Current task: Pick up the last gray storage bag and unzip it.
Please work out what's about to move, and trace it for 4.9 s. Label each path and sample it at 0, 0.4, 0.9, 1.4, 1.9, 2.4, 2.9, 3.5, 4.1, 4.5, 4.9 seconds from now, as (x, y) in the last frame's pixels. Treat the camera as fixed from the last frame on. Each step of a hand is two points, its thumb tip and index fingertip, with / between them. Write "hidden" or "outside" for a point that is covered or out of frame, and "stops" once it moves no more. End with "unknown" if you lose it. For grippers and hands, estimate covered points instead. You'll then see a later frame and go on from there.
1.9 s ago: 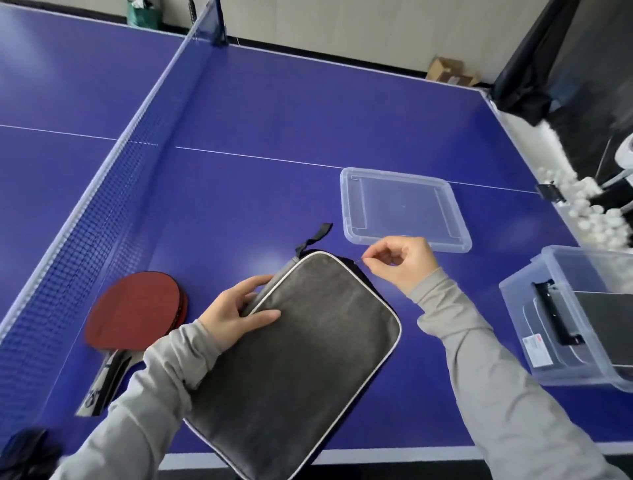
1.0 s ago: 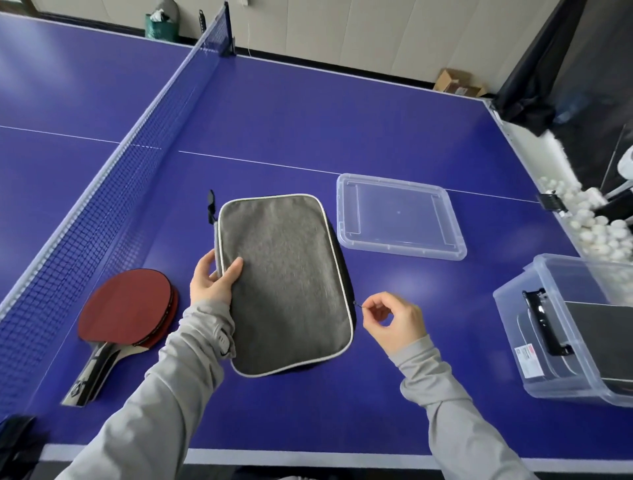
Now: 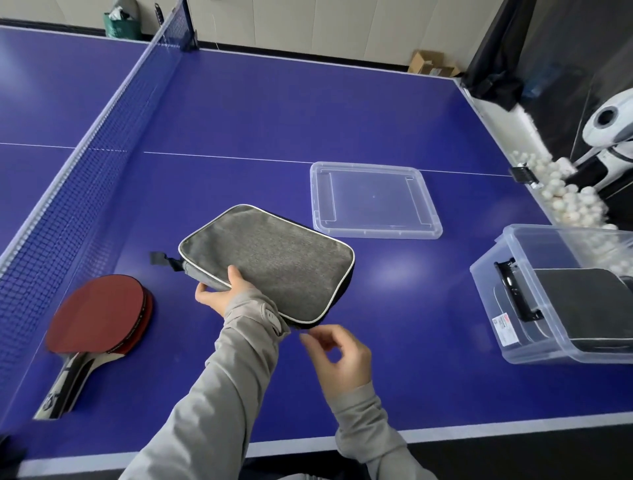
gray zippered racket bag: (268, 263) (312, 319) (334, 323) (319, 332) (308, 326) stops
pair of red table tennis rackets: (95, 329) (95, 329) (95, 329) (95, 329) (95, 329) (95, 329) (95, 329) (95, 329) (105, 328) (108, 325) (169, 302)
left hand: (229, 265)/(208, 279) (270, 287)/(263, 276) (359, 303)/(328, 280) (272, 314)/(265, 291) (225, 328)/(222, 297) (307, 348)/(280, 308) (292, 352)/(273, 310) (154, 351)/(122, 332) (91, 380)/(70, 379) (102, 377)/(83, 381) (168, 353)/(151, 360)
right hand: (306, 334)/(309, 335) (370, 291)/(354, 301) (347, 311)/(333, 319) (368, 303)/(365, 313) (392, 320)/(401, 327) (350, 341)/(352, 309) (342, 345)/(343, 311) (340, 357)/(351, 322) (349, 363)/(361, 330) (357, 367)/(371, 335) (371, 357)/(383, 329)

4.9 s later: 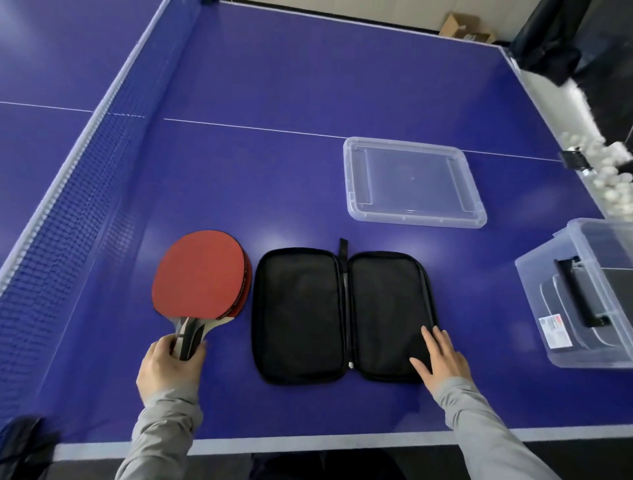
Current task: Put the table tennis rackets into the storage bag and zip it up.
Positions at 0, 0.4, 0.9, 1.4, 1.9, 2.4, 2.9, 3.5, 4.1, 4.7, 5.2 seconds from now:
gray zippered racket bag: (346, 316) (346, 316) (346, 316) (346, 316) (346, 316) (338, 316) (398, 309) (397, 309) (393, 315) (399, 315) (382, 276)
pair of red table tennis rackets: (201, 287) (356, 293) (391, 301) (388, 294) (395, 295) (395, 295) (395, 295) hidden hidden hidden hidden
left hand: (202, 342)/(185, 349) (360, 350)/(343, 346) (402, 347)/(385, 348) (401, 344)/(385, 342) (383, 346)/(356, 333) (270, 352)/(250, 350) (378, 357)/(372, 331) (399, 335)/(377, 314) (384, 305)/(352, 298) (398, 305)/(368, 285) (380, 275)/(342, 283)
right hand: (412, 354)/(425, 324) (441, 348)/(450, 319) (435, 353)/(439, 323) (436, 355)/(440, 323) (435, 355)/(439, 324) (435, 353)/(440, 323) (441, 337)/(445, 311) (435, 317)/(446, 316) (436, 318)/(442, 315) (443, 322)/(447, 309) (433, 353)/(440, 355)

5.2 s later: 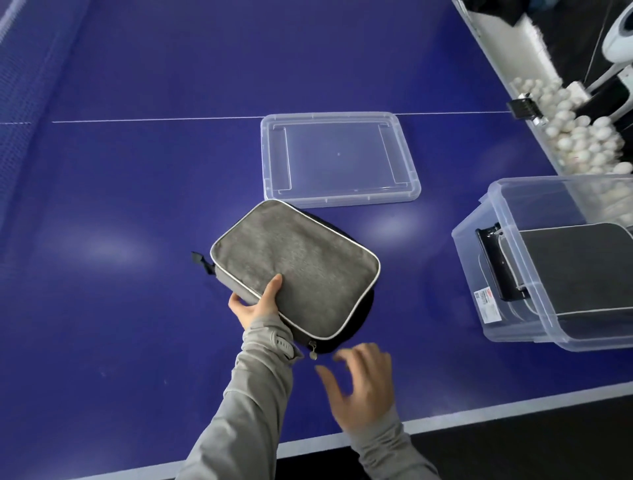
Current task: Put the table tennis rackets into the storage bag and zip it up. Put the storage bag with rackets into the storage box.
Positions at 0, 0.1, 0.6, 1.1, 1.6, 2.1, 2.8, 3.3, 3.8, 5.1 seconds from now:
gray zippered racket bag: (296, 270) (289, 265) (268, 258) (273, 261) (283, 270) (301, 309) (279, 326) (276, 341) (269, 316) outside
left hand: (278, 274)/(245, 286) (274, 269)/(242, 285) (253, 264)/(218, 280) (247, 266)/(212, 274) (253, 275)/(221, 258) (274, 315)/(246, 262) (269, 322)/(263, 262) (273, 330)/(283, 269) (248, 314)/(232, 261) outside/(586, 273)
right hand: (320, 360)/(335, 357) (305, 350)/(324, 351) (329, 332)/(334, 346) (377, 276)/(384, 280) (364, 251)/(370, 253) (373, 234)/(378, 231) (359, 234)/(358, 231) (332, 243)/(328, 240) (338, 265)/(361, 235) outside

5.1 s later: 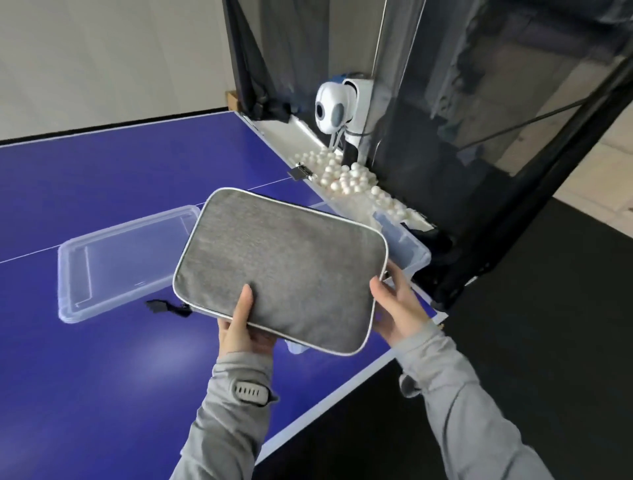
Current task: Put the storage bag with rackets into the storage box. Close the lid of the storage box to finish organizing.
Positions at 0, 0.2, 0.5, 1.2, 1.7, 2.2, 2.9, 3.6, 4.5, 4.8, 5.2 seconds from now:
gray zippered racket bag: (281, 270) (301, 255) (320, 234) (334, 231) (329, 263) (327, 275) (328, 278) (326, 273) stops
clear plastic box lid: (132, 261) (132, 261) (132, 261) (132, 261) (132, 261) (132, 261) (132, 261) (132, 261) (132, 261) (143, 257) (140, 251)
left hand: (255, 286)/(246, 277) (282, 272)/(272, 266) (306, 252)/(298, 246) (290, 234)/(269, 214) (303, 269)/(275, 255) (311, 283)/(281, 276) (312, 286)/(279, 280) (242, 246)/(214, 225) (85, 283)/(50, 287) (91, 286)/(58, 293) (88, 282)/(52, 289)
right hand: (366, 280)/(367, 256) (385, 260)/(390, 242) (396, 236)/(403, 220) (384, 194)/(378, 186) (370, 222)/(364, 217) (364, 241)/(365, 230) (366, 247)/(367, 233) (285, 224)/(286, 204) (202, 235)/(216, 223) (201, 243)/(215, 229) (195, 235)/(210, 222)

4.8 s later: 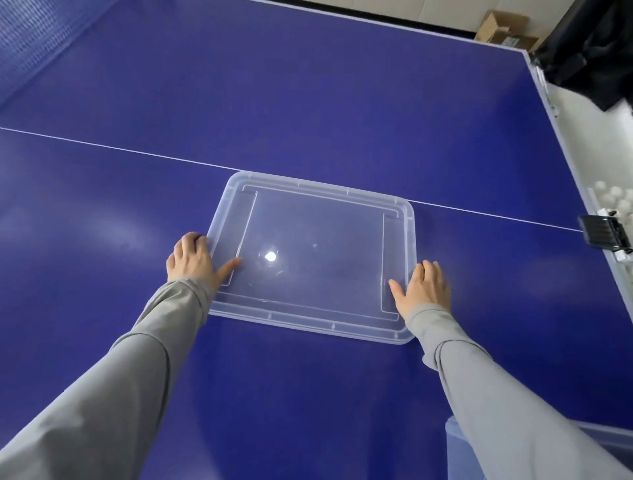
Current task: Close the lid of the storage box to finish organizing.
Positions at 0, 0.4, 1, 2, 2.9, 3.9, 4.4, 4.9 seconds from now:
clear plastic box lid: (312, 255) (314, 252) (398, 229) outside outside outside outside outside
left hand: (237, 258)/(204, 242) (237, 259)/(198, 240) (263, 244)/(196, 211) outside outside outside outside outside
right hand: (392, 279)/(422, 265) (396, 268)/(426, 256) (535, 265)/(591, 236) outside outside outside outside outside

